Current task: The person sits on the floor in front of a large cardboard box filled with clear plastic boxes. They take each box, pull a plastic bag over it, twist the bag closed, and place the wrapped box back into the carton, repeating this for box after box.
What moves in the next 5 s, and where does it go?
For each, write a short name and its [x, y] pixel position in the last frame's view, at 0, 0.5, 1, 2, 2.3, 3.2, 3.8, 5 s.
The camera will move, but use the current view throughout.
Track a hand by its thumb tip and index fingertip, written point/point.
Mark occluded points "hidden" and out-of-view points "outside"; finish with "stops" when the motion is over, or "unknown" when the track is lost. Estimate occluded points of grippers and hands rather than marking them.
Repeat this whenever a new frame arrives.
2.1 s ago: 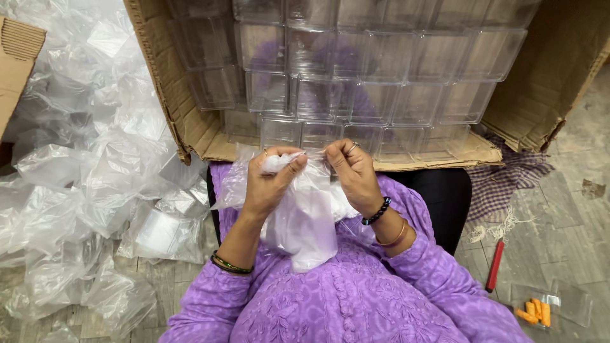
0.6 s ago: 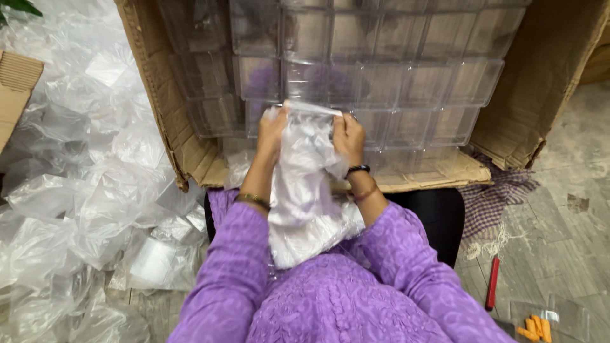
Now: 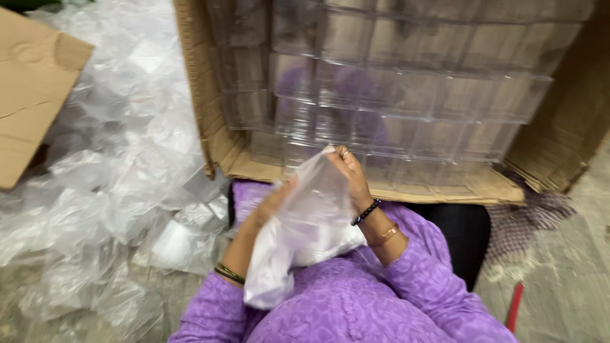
bunch of thin plastic bags: [281, 238] [194, 191] [260, 215] [293, 241] [268, 229] [234, 262] [206, 244] [280, 200]
clear plastic box: [313, 195] [158, 128] [158, 133] stops
clear plastic box: hidden hidden hidden hidden [305, 155] [239, 221] [205, 149] hidden
left hand: [292, 180]/[312, 193] [153, 128]/[163, 148] [252, 166]/[254, 144] [298, 209]/[306, 220] [273, 176]/[277, 172] [232, 202]/[237, 204] [190, 160]/[199, 152] [285, 161]/[295, 151]
right hand: [331, 152]/[331, 161] [317, 184]/[322, 188] [296, 179]/[292, 160] [326, 189]/[324, 204] [325, 179]/[326, 172] [271, 197]/[273, 203] [270, 216]/[269, 210] [336, 174]/[334, 160]

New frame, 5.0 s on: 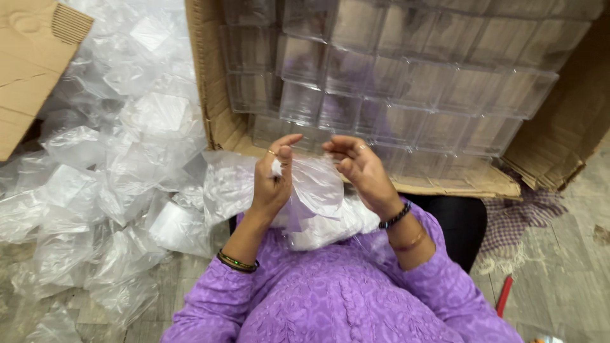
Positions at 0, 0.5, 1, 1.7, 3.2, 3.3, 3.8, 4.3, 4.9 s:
bunch of thin plastic bags: [281, 186] [304, 209] [287, 217] [298, 205] [166, 265] [178, 311] [227, 242] [217, 188] [202, 185]
clear plastic box: hidden [341, 151] [341, 151] [316, 164] [155, 231] hidden hidden hidden hidden
heap of bagged clear boxes: [119, 152] [119, 152] [119, 152] [119, 152] [119, 152] [119, 152] [105, 142] [81, 70] [138, 107]
left hand: [288, 146]/[297, 137] [314, 181]/[309, 179] [295, 186]/[296, 191] [295, 140]/[301, 143] [176, 210]/[166, 224] [207, 251]/[185, 269] [198, 192]/[175, 196] [203, 131]/[193, 133] [190, 144]/[186, 142]
right hand: [338, 162]/[337, 148] [333, 173]/[330, 180] [358, 190]/[354, 185] [343, 149]/[344, 154] [250, 197]/[248, 198] [226, 202]/[236, 211] [232, 155]/[237, 186] [220, 114]/[223, 122] [206, 149]/[229, 145]

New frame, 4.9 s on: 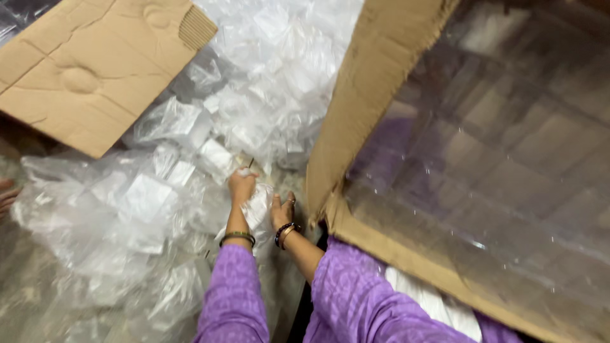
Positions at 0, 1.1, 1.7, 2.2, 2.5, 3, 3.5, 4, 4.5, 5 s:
bunch of thin plastic bags: [255, 210] [361, 333] [367, 327] [437, 199] [455, 194] [440, 225] [350, 304] [177, 266] [270, 258] [367, 276]
clear plastic box: hidden hidden hidden hidden [498, 174] [474, 209] [428, 298] [232, 208] [248, 234] [248, 234]
left hand: [258, 165]/[254, 160] [414, 286]/[391, 292] [419, 288]/[405, 300] [495, 176]/[481, 178] [512, 167]/[500, 164] [478, 195]/[475, 183] [378, 308]/[393, 299] [220, 222]/[207, 196] [301, 253]/[315, 222] [384, 273]/[395, 238]
right hand: [275, 179]/[296, 178] [432, 304]/[426, 309] [470, 292]/[454, 301] [551, 208]/[555, 198] [564, 183]/[563, 180] [522, 217]/[512, 223] [417, 248]/[414, 249] [411, 286]/[412, 283] [418, 279]/[418, 268] [401, 272]/[405, 263]

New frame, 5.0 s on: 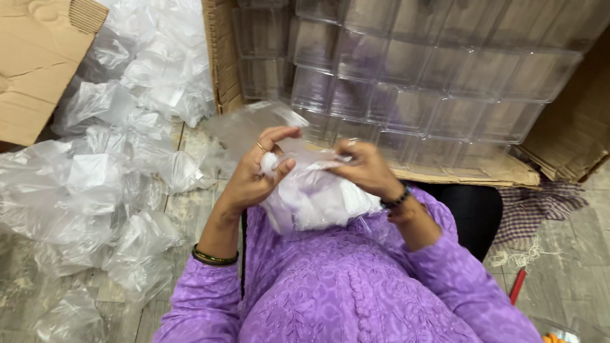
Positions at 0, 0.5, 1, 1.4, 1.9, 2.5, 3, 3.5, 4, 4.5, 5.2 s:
bunch of thin plastic bags: [291, 176] [315, 191] [311, 187] [317, 185] [325, 186] [326, 188] [325, 188] [324, 193] [324, 193] [328, 201] [354, 133]
left hand: [293, 163]/[295, 133] [339, 147]/[332, 154] [323, 136]/[321, 145] [348, 159]/[334, 156] [356, 171]/[356, 157] [374, 172]/[363, 172] [365, 181]/[359, 174] [374, 177]/[366, 176] [371, 169]/[360, 183] [369, 178]/[368, 182] [375, 100]/[375, 88]
right hand: [325, 170]/[329, 163] [358, 200]/[358, 188] [367, 163]/[364, 156] [381, 162]/[377, 157] [393, 167]/[391, 161] [389, 173]/[386, 167] [389, 171]/[389, 162] [386, 173]/[385, 173] [387, 176]/[386, 173] [387, 177]/[386, 180] [422, 109]/[426, 102]

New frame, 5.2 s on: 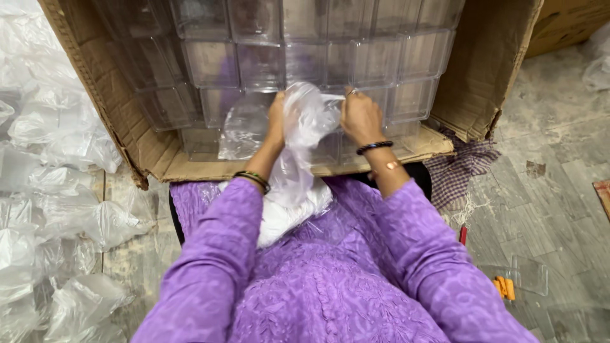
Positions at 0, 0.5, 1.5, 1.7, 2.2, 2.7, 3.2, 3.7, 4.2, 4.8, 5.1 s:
large cardboard carton: [295, 76] [295, 76] [295, 76] [295, 76] [295, 76] [295, 76] [295, 76] [306, 35] [317, 43] [320, 51] [314, 85]
bunch of thin plastic bags: [291, 138] [293, 157] [108, 283] [150, 286] [270, 119] [185, 168] [104, 190] [134, 185] [142, 198] [146, 212] [218, 219]
clear plastic box: [315, 105] [321, 135] [98, 227] [138, 245] stops
left hand: [302, 102]/[299, 90] [288, 122]/[295, 114] [90, 235]/[81, 231] [144, 246]/[132, 250] [340, 87]/[325, 71] [245, 135]/[225, 123] [117, 125]/[76, 125] [144, 130]/[138, 140] [158, 146]/[155, 145] [167, 158]/[128, 161] [223, 160]/[235, 154]
right hand: [346, 101]/[348, 94] [349, 130]/[348, 133] [383, 115]/[385, 116] [424, 95]/[425, 99] [419, 62]/[441, 49] [297, 115]/[314, 79] [477, 69]/[527, 51] [500, 61]/[516, 59] [523, 40]/[545, 35] [490, 86]/[517, 71] [395, 146]/[396, 139]

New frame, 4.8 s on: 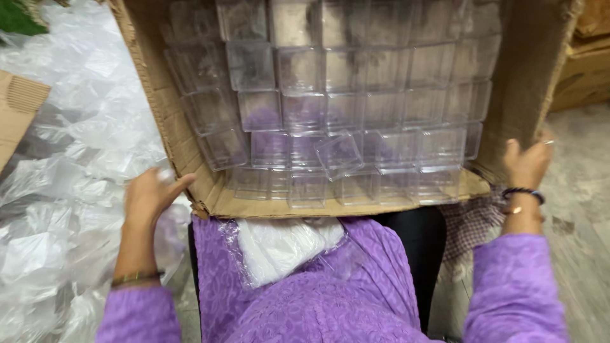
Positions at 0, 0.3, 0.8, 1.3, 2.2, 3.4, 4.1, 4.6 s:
large cardboard carton: [343, 100] [334, 132] stops
bunch of thin plastic bags: [167, 229] [232, 244] [280, 238] [287, 244] [296, 244] [279, 242] [143, 335] [124, 299]
clear plastic box: [340, 155] [340, 155] [340, 155] [340, 155] [340, 155] [302, 206] [161, 264] [156, 255]
left hand: [194, 179]/[159, 179] [244, 188]/[255, 182] [292, 199]/[296, 191] [307, 205]/[295, 218] [300, 211]/[309, 218] [285, 183]/[288, 186] [145, 265]/[140, 279] [143, 251]/[125, 246]
right hand: [512, 137]/[541, 126] [412, 189]/[414, 182] [325, 194]/[321, 197] [326, 203]/[326, 200] [336, 199]/[333, 204] [334, 184]/[331, 177] [313, 226]/[314, 201] [315, 192]/[313, 167]

